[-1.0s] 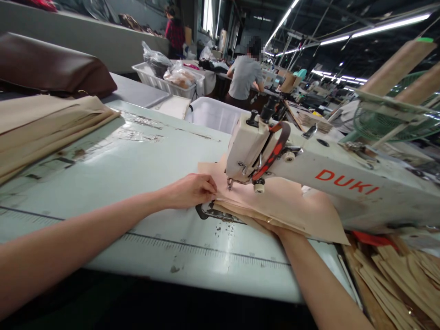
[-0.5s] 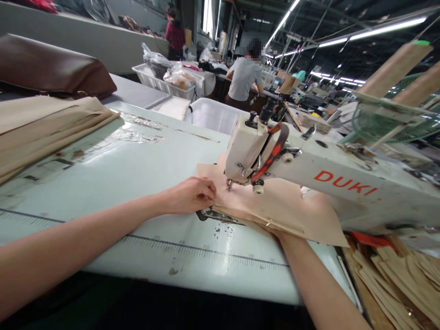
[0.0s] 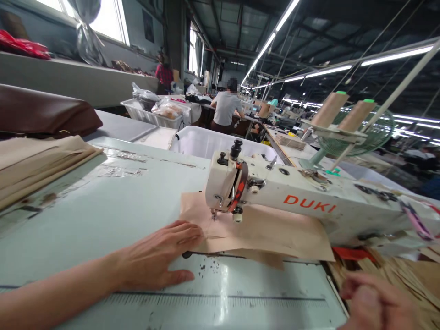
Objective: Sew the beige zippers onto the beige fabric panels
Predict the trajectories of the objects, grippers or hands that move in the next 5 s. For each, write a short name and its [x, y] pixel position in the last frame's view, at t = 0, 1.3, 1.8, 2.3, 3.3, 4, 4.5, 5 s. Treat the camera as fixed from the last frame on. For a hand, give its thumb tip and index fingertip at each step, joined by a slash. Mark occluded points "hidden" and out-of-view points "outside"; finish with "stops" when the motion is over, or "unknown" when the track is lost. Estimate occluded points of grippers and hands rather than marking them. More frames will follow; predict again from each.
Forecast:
beige fabric panel with sewn zipper: [258, 231] [249, 221] [248, 219] [247, 219] [250, 217] [251, 214] [253, 214] [262, 282]
left hand: [192, 275]/[209, 241] [206, 256]/[217, 223] [206, 257]/[217, 224] [206, 257]/[221, 228] [207, 258]/[220, 223] [210, 256]/[221, 223] [209, 255]/[218, 223] outside

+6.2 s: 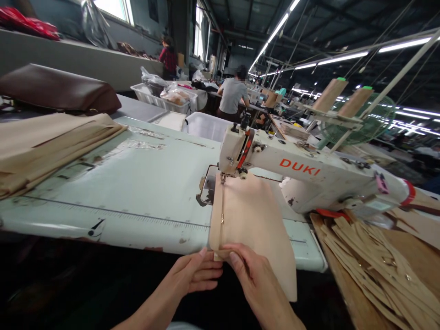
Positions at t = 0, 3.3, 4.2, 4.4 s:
beige fabric panel with sewn zipper: [251, 225] [252, 197] [241, 222] [241, 223]
left hand: [207, 246]/[219, 256] [216, 218]/[225, 213] [208, 225]/[218, 209] [211, 225]/[223, 212]
right hand: [233, 254]/[222, 249] [227, 211]/[225, 215] [222, 194]/[218, 190] [226, 193]/[221, 190]

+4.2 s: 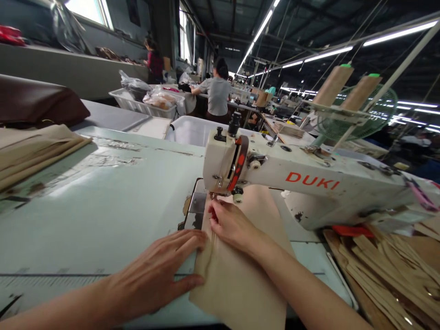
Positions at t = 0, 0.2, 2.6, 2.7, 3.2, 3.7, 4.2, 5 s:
beige fabric panel with sewn zipper: [241, 261] [241, 264] [244, 247] [244, 248] [249, 231] [244, 221] [241, 215] [241, 218]
left hand: [195, 272]/[208, 245] [198, 274]/[215, 252] [200, 258]/[220, 239] [200, 260]/[220, 246] [195, 268]/[218, 245] [199, 253]/[219, 222] [201, 237]/[219, 208] [207, 234]/[222, 208]
right hand: [214, 220]/[208, 215] [219, 218]/[212, 214] [224, 201]/[219, 199] [224, 219]/[219, 212] [226, 245]/[213, 234] [227, 230]/[214, 220] [225, 216]/[214, 207] [229, 212]/[227, 205]

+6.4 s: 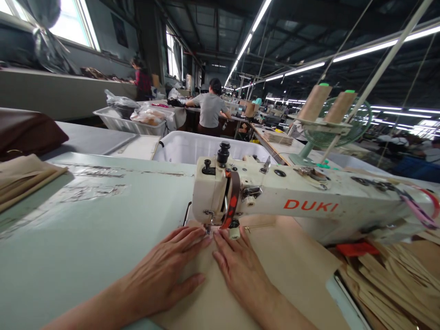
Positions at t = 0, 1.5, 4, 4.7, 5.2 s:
beige fabric panel with sewn zipper: [261, 275] [197, 318] [125, 164] stops
left hand: [199, 273]/[214, 239] [164, 307]/[177, 266] outside unknown
right hand: [215, 252]/[212, 233] [256, 273]/[254, 276] outside/[264, 310] [396, 292]/[388, 276] outside/[427, 316]

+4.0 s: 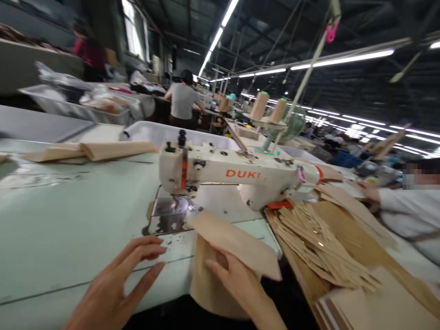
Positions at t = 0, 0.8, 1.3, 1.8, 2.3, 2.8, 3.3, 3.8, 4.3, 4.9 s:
rectangular beige fabric panel: [230, 257] hidden hidden hidden [212, 249] [219, 240] [215, 223] [214, 224] [222, 245] [232, 246]
beige zipper: hidden hidden [310, 256] [221, 244] [174, 258] [169, 257] [173, 251] [169, 252] [167, 262] [170, 261]
beige fabric panel with slit: hidden hidden hidden hidden hidden hidden hidden hidden [10, 286] [129, 278]
right hand: [215, 261]/[214, 244] [291, 222]/[290, 215] [309, 236]/[305, 232] [218, 231]/[223, 240] [174, 225]/[172, 220] [178, 239]/[167, 227] [181, 240]/[167, 228] [177, 240]/[166, 229] [176, 242]/[168, 227] [183, 254]/[166, 240]

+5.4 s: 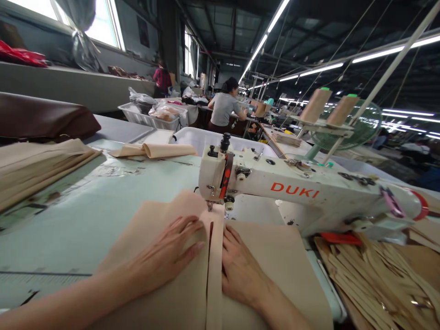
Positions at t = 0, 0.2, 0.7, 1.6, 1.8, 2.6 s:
rectangular beige fabric panel: [272, 275] [267, 279] [267, 278] [274, 275] [270, 263] [263, 244]
beige zipper: [202, 275] [203, 275] [200, 282] [203, 275] [207, 267] [210, 252]
beige fabric panel with slit: [162, 270] [152, 279] [150, 283] [157, 268] [162, 260] [169, 243]
left hand: [200, 239]/[206, 225] [198, 244]/[206, 222] [197, 245]/[209, 227] [199, 256]/[209, 228] [202, 250]/[211, 223] [202, 241]/[213, 215]
right hand: [216, 262]/[201, 241] [216, 260]/[204, 236] [217, 260]/[203, 237] [222, 233]/[213, 222] [216, 235]/[210, 220] [219, 229]/[211, 213]

